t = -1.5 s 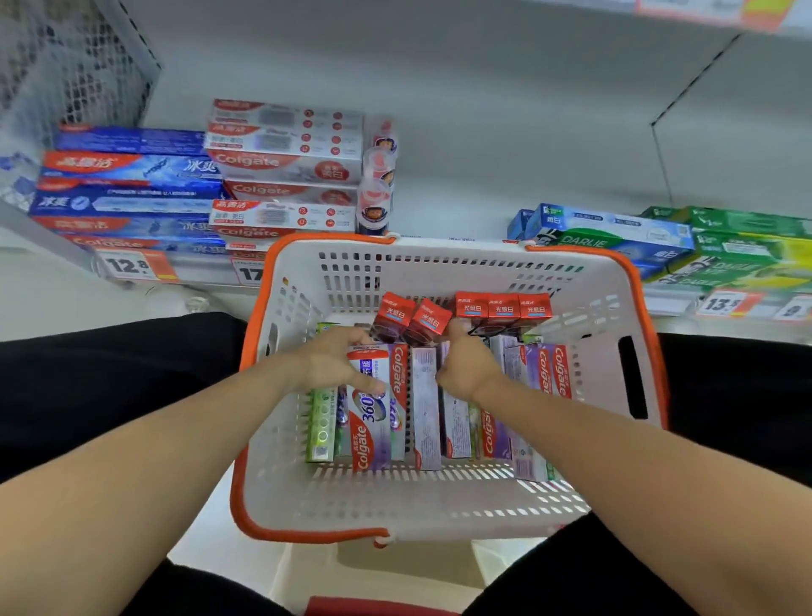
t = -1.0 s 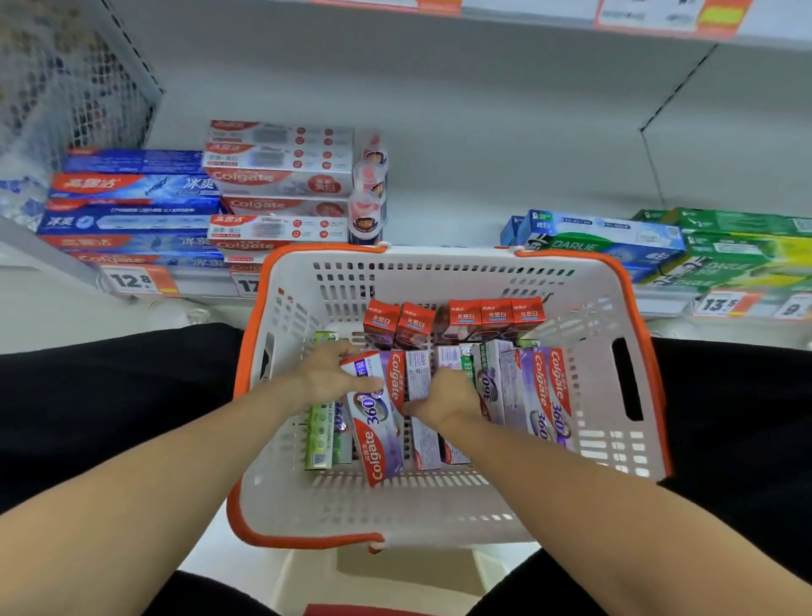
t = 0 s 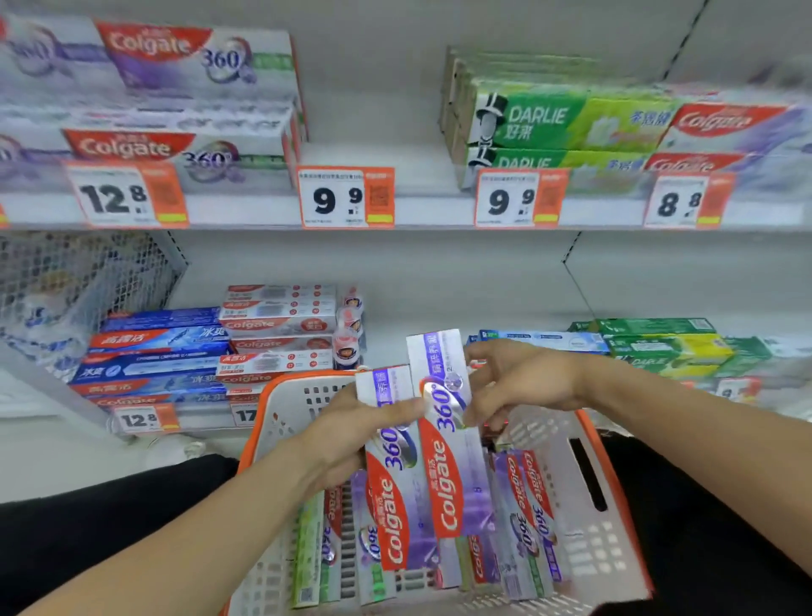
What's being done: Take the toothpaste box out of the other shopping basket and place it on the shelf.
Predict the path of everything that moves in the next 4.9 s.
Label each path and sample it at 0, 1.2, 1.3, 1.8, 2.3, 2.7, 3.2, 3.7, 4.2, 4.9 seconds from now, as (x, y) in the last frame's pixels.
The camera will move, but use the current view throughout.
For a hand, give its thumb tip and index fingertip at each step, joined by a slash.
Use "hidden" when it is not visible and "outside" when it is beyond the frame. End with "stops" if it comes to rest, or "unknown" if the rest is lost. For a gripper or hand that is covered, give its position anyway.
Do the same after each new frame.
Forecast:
Colgate 360 toothpaste box with purple label: (397, 469) (6, 226) outside outside outside (7, 237) outside outside outside outside
Colgate 360 toothpaste box with purple label: (449, 434) outside outside outside outside outside stops
left hand: (424, 415)/(427, 400) outside/(1, 135) outside outside outside outside/(1, 143) outside/(34, 149) outside (13, 152)/outside (7, 146)/outside
right hand: (464, 430)/(449, 391) outside outside (22, 51)/(51, 28) (30, 48)/(50, 18) outside outside outside/(18, 37) outside (10, 71)/(15, 18)

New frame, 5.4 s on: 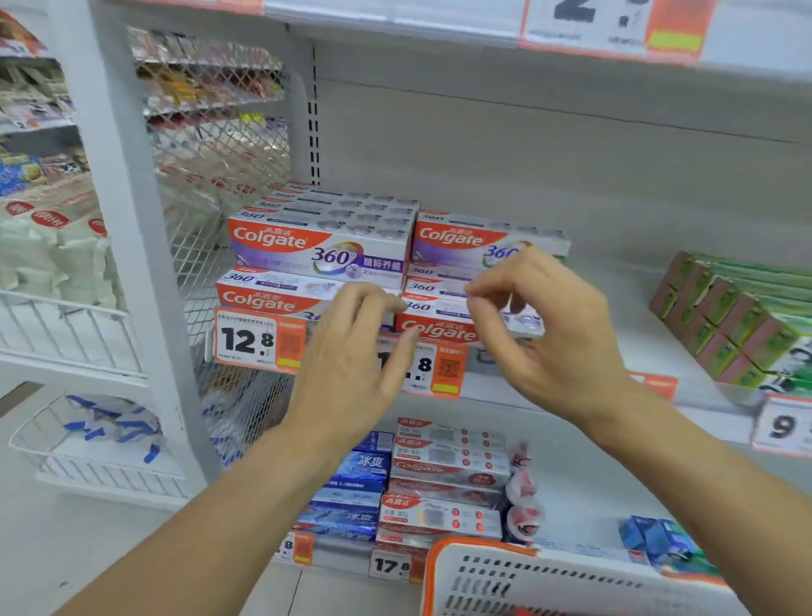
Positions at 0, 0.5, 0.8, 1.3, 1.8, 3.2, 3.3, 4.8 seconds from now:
Colgate 360 toothpaste box with purple label: hidden outside outside outside outside (589, 552) (560, 504) (488, 406)
Colgate 360 toothpaste box with green label: hidden outside outside outside outside (710, 613) (728, 536) (516, 232)
left hand: (410, 329)/(400, 312) outside outside outside outside (653, 566)/(617, 512) (613, 508)/(588, 469) (494, 377)/(473, 364)
right hand: (479, 297)/(475, 291) outside outside outside outside outside/(676, 512) (738, 580)/(703, 458) (557, 472)/(517, 455)

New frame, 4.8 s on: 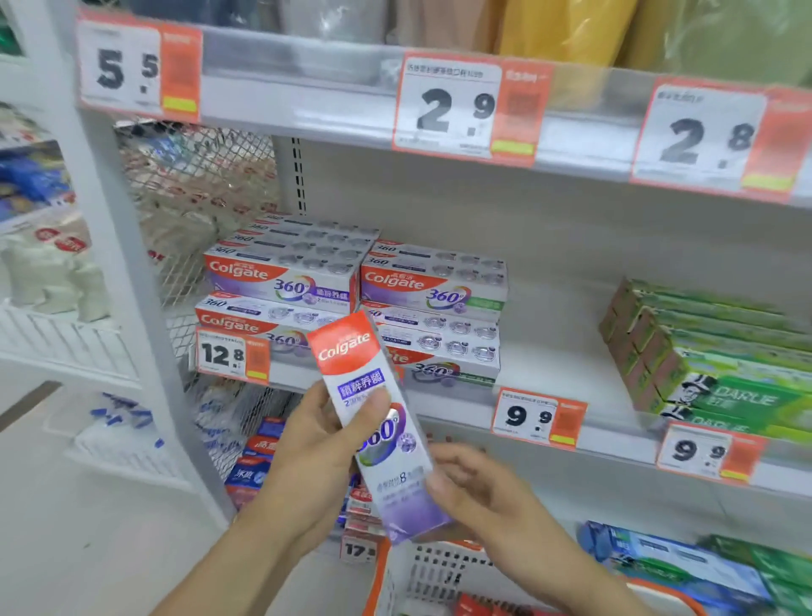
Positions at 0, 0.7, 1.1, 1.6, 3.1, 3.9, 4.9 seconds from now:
Colgate 360 toothpaste box with purple label: (378, 425) (390, 390) (407, 340) (256, 244) (263, 291) stops
left hand: (388, 402)/(386, 387) (335, 384)/(338, 339) (390, 428)/(367, 359) (238, 313)/(186, 297) (264, 343)/(229, 317) outside outside
right hand: (428, 481)/(411, 464) (446, 455)/(479, 371) (418, 343)/(467, 290) (282, 269)/(286, 218) (372, 374)/(371, 351) outside outside

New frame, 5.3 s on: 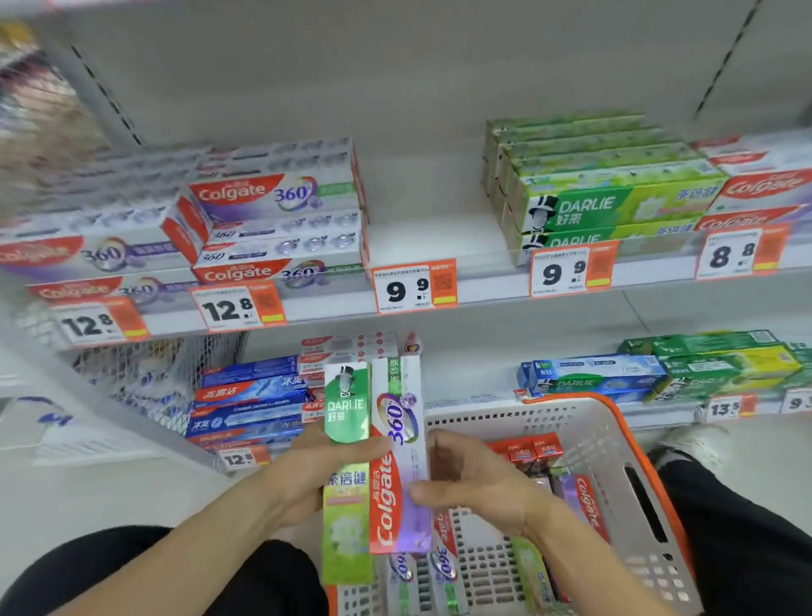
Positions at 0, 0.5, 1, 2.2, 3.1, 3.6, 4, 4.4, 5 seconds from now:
green Darlie toothpaste box: (348, 472) (253, 378) (140, 311) (322, 313) (608, 284) (643, 235) (605, 84) (600, 111) (606, 98)
Colgate 360 toothpaste box with green label: (400, 453) (337, 379) (252, 198) (265, 210) stops
left hand: (391, 457)/(394, 440) (336, 377)/(332, 353) (215, 275)/(211, 278) (336, 298)/(342, 284) (496, 291)/(495, 259) (516, 243)/(506, 188) (507, 119)/(480, 83) (521, 160)/(503, 112) (526, 156)/(525, 118)
right hand: (405, 491)/(401, 461) (392, 312)/(377, 291) (330, 189)/(337, 158) (381, 389)/(384, 302) (628, 328)/(671, 293) (702, 300)/(691, 251) (657, 108)/(667, 56) (642, 133)/(652, 96) (670, 118)/(684, 74)

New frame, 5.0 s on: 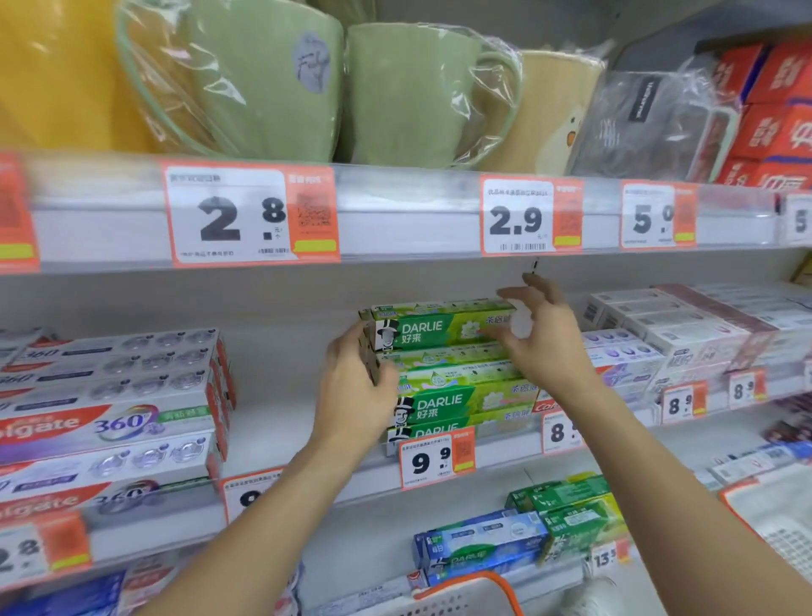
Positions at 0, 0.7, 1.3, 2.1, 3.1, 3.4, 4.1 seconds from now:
green Darlie toothpaste box: (439, 325) hidden hidden hidden (429, 310) stops
green Darlie toothpaste box: outside outside outside outside (457, 344) (454, 341) (460, 336)
Colgate 360 toothpaste box with green label: outside outside outside outside (387, 566) (390, 559) (368, 513)
left hand: (384, 360)/(381, 328) outside outside outside (365, 610)/(369, 540) (365, 606)/(371, 534) (321, 532)/(355, 519)
right hand: (494, 330)/(498, 300) outside outside outside (481, 358)/(467, 317) (483, 346)/(462, 312) (417, 477)/(455, 402)

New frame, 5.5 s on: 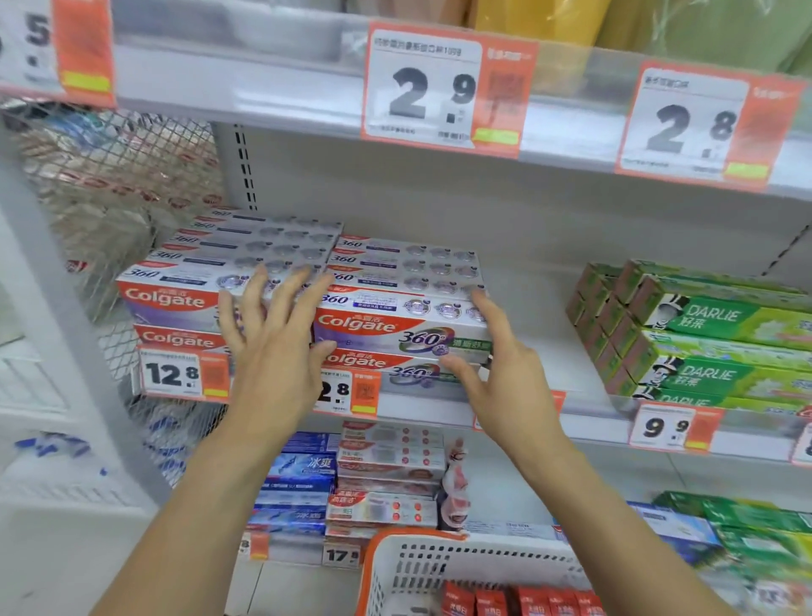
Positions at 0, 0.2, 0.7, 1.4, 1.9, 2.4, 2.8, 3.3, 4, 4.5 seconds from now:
Colgate 360 toothpaste box with green label: (401, 325) (400, 325) (395, 324) (377, 318) stops
left hand: (327, 340)/(322, 274) (321, 340)/(327, 280) (332, 353)/(327, 282) outside outside outside outside outside (619, 559)/(581, 502) outside/(646, 551)
right hand: (442, 353)/(470, 289) (439, 350)/(466, 287) (441, 349)/(468, 283) outside outside outside outside outside (656, 605)/(673, 559) (701, 517)/(666, 423)

